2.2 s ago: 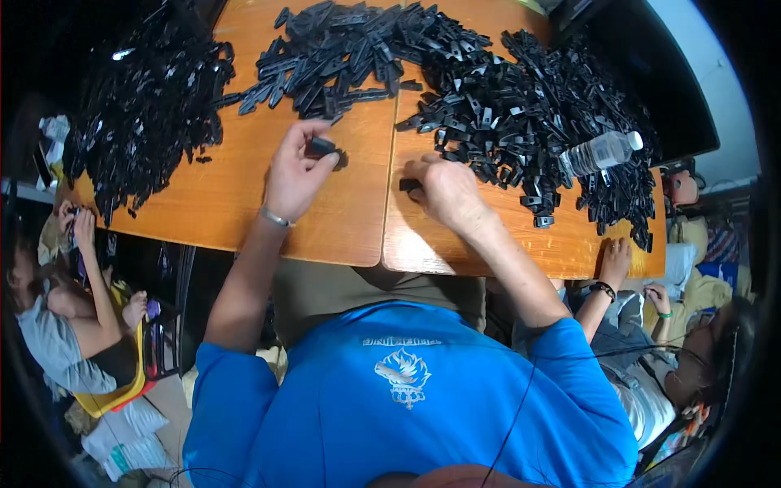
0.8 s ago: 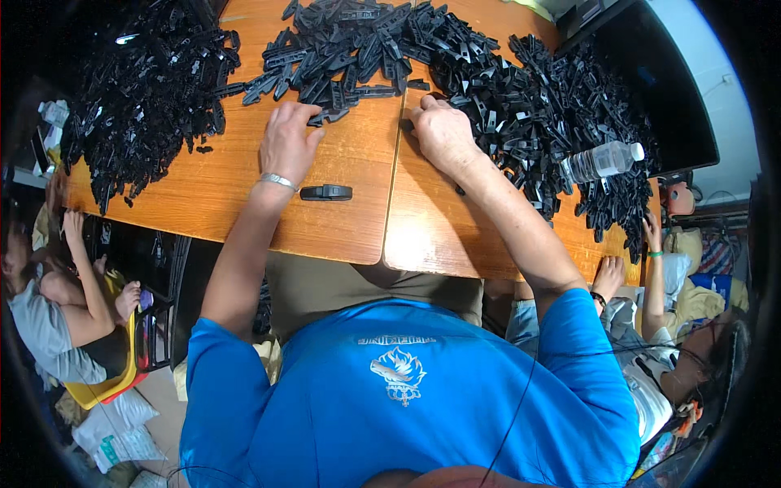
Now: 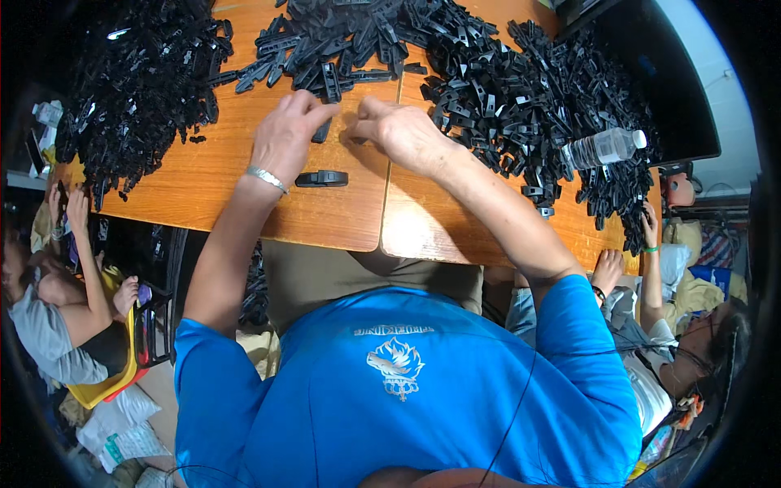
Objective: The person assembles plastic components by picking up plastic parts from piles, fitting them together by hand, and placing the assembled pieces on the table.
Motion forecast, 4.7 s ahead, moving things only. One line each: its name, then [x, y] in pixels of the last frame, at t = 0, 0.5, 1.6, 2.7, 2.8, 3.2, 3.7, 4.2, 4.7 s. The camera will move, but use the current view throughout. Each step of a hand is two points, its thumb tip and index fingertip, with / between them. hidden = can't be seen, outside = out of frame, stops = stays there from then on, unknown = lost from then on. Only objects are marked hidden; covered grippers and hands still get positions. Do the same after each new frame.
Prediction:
black plastic clip body: [322, 128] [322, 144] [324, 171] stops
black plastic clip body: [331, 82] [331, 82] [331, 82] [323, 124] [323, 123] [324, 123] [334, 154] stops
black plastic clip body: hidden hidden hidden [338, 91] [338, 91] [338, 91] [338, 91] [339, 104] [337, 119]
small black plastic cap: hidden hidden hidden [383, 141] [379, 136] [350, 119] hidden hidden hidden
left hand: [311, 125]/[328, 113] [312, 148]/[315, 127] [321, 134]/[316, 118] [319, 131]/[315, 121] [318, 133]/[314, 123] [319, 133]/[313, 122] [312, 143]/[320, 129] [330, 108]/[325, 99] [326, 136]/[317, 128]
right hand: [371, 136]/[357, 132] [364, 170]/[355, 153] [379, 135]/[376, 121] [377, 150]/[386, 137] [381, 146]/[383, 128] [351, 130]/[355, 113] [397, 133]/[390, 119] [433, 130]/[437, 112] [424, 117]/[430, 101]

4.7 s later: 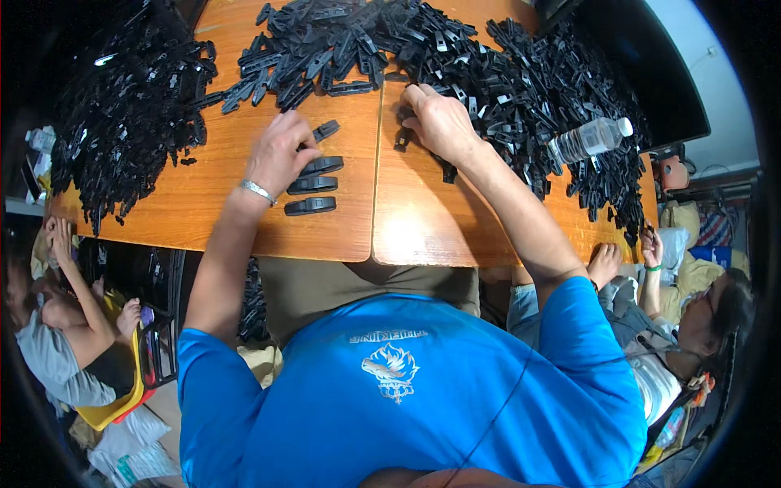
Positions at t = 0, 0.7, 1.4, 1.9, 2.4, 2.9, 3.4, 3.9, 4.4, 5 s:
black plastic clip body: [321, 133] [314, 134] [333, 155] stops
black plastic clip body: [350, 88] [350, 88] [355, 88] [342, 107] [326, 120] [316, 121] [326, 145] stops
black plastic clip body: hidden hidden hidden hidden hidden hidden [301, 94] [310, 106] [320, 123] [324, 126]
small black plastic cap: [405, 113] [345, 129] hidden hidden hidden hidden hidden hidden hidden hidden
small black plastic cap: hidden hidden hidden hidden [367, 128] [332, 120] hidden hidden hidden hidden
small black plastic cap: hidden hidden hidden hidden hidden hidden [428, 161] [420, 165] [394, 144] [388, 146]
left hand: [312, 151]/[303, 143] [311, 147]/[306, 138] [345, 100]/[342, 86] [355, 114]/[338, 108] [322, 128]/[319, 114] [317, 131]/[312, 123] [293, 118]/[289, 105] [296, 113]/[291, 108] [306, 130]/[301, 128] [308, 140]/[306, 134]
right hand: [408, 124]/[412, 108] [353, 135]/[345, 120] [398, 124]/[402, 115] [371, 136]/[377, 127] [373, 141]/[373, 128] [330, 130]/[328, 117] [400, 125]/[397, 113] [429, 169]/[419, 156] [368, 152]/[376, 140] [394, 157]/[394, 139]

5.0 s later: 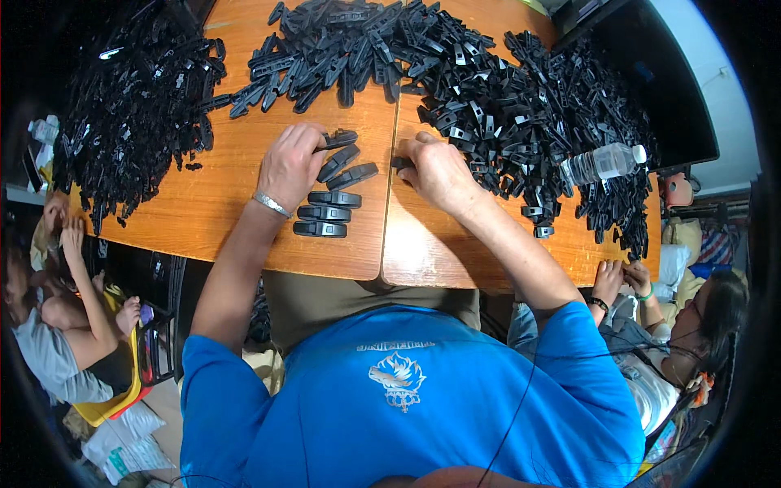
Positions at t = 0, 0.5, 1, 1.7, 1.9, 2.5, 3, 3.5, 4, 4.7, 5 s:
black plastic clip body: [320, 228] [320, 228] [320, 228] [320, 228] [320, 228] [320, 228] [320, 228] [335, 221] hidden hidden hidden
small black plastic cap: [402, 162] [373, 129] [352, 120] [350, 127] [354, 126] [365, 124] [354, 126] hidden hidden hidden hidden
left hand: [319, 152]/[318, 146] [326, 142]/[319, 134] [325, 141]/[317, 133] [332, 140]/[323, 134] [333, 138]/[324, 133] [333, 140]/[325, 133] [335, 139]/[328, 132] [355, 209]/[338, 147] [215, 310]/[198, 290] [258, 143]/[257, 135] [277, 82]/[261, 57]
right hand: [407, 174]/[407, 155] [373, 142]/[375, 125] [360, 124]/[355, 110] [353, 139]/[349, 126] [355, 135]/[354, 119] [363, 135]/[362, 118] [350, 136]/[346, 120] [357, 156]/[353, 139] [246, 280]/[230, 270] outside outside

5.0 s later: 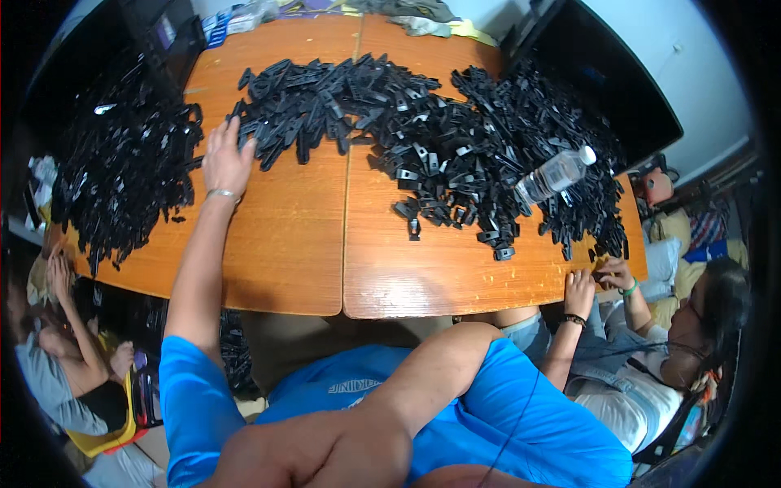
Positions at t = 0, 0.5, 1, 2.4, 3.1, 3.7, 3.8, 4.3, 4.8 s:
black plastic clip body: hidden hidden [260, 174] [294, 246] [294, 246] [309, 267] stops
black plastic clip body: hidden hidden [277, 191] [277, 191] [277, 191] [277, 191] [276, 192] [288, 222] [290, 230]
small black plastic cap: hidden hidden hidden [359, 222] [320, 233] hidden hidden hidden hidden
small black plastic cap: hidden hidden hidden hidden hidden [378, 203] [380, 202] [357, 220] [313, 221]
left hand: [247, 143]/[233, 121] [298, 175]/[286, 144] [254, 185]/[251, 162] [286, 255]/[280, 243] [290, 254]/[284, 245] [280, 217]/[270, 199] [279, 200]/[270, 182] [284, 232]/[283, 216] [286, 240]/[278, 231]
right hand: outside [317, 310]/[298, 326] [404, 220]/[405, 205] [370, 226]/[360, 208] [323, 241]/[314, 226] [376, 214]/[377, 196] [384, 210]/[378, 194] [373, 225]/[365, 217] [316, 232]/[317, 216]

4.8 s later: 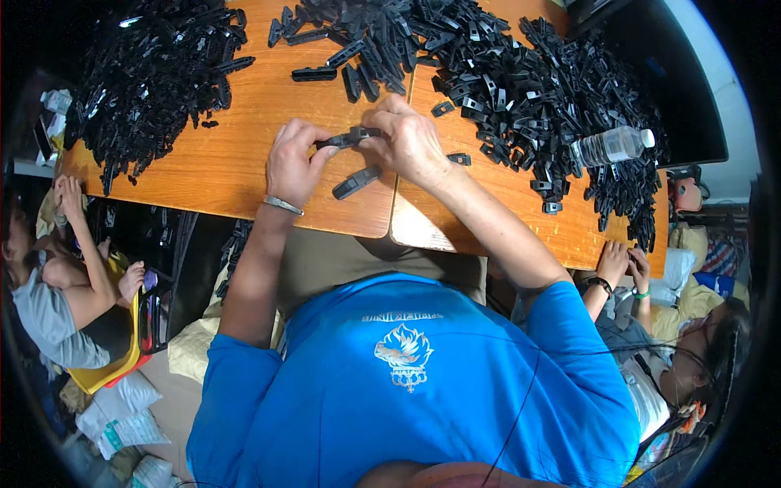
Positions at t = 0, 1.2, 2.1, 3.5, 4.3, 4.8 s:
black plastic clip body: [338, 140] [358, 167] stops
black plastic clip body: [351, 83] [344, 85] [345, 133] [367, 153] stops
black plastic clip body: hidden [364, 80] [364, 80] [360, 78] [362, 116] [361, 119]
small black plastic cap: hidden hidden hidden hidden [409, 125] [383, 115]
left hand: [331, 151]/[324, 140] [349, 97]/[339, 92] [338, 142]/[330, 128] [359, 97]/[352, 88] [348, 125]/[347, 111] [352, 127]/[347, 118]
right hand: [368, 145]/[371, 129] [433, 123]/[432, 108] [376, 141]/[376, 125] [476, 109]/[475, 100] [405, 138]/[413, 118] [388, 123]/[389, 109]

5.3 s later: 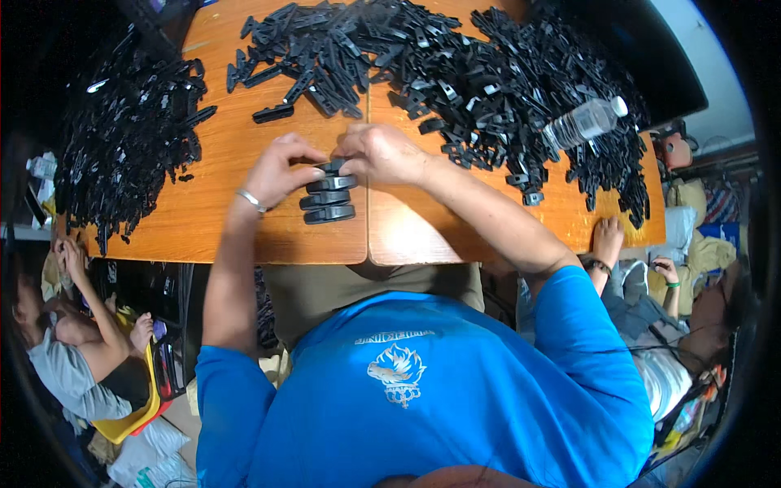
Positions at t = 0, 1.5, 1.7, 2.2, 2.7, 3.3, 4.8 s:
black plastic clip body: hidden [326, 143] [335, 138] [331, 141] [340, 160] stops
black plastic clip body: hidden hidden hidden hidden [344, 104] [346, 116] [338, 145]
small black plastic cap: hidden [376, 140] [376, 140] [354, 136] hidden hidden hidden
left hand: [317, 168]/[317, 156] [319, 135]/[328, 119] [317, 140]/[327, 124] [324, 151]/[322, 141] [318, 132]/[326, 116] [339, 127]/[339, 114] [322, 145]/[323, 138]
right hand: [351, 167]/[345, 151] [383, 151]/[380, 133] [381, 152]/[378, 134] [356, 146]/[356, 132] [396, 140]/[397, 125] [383, 150]/[386, 137] [353, 149]/[353, 136]

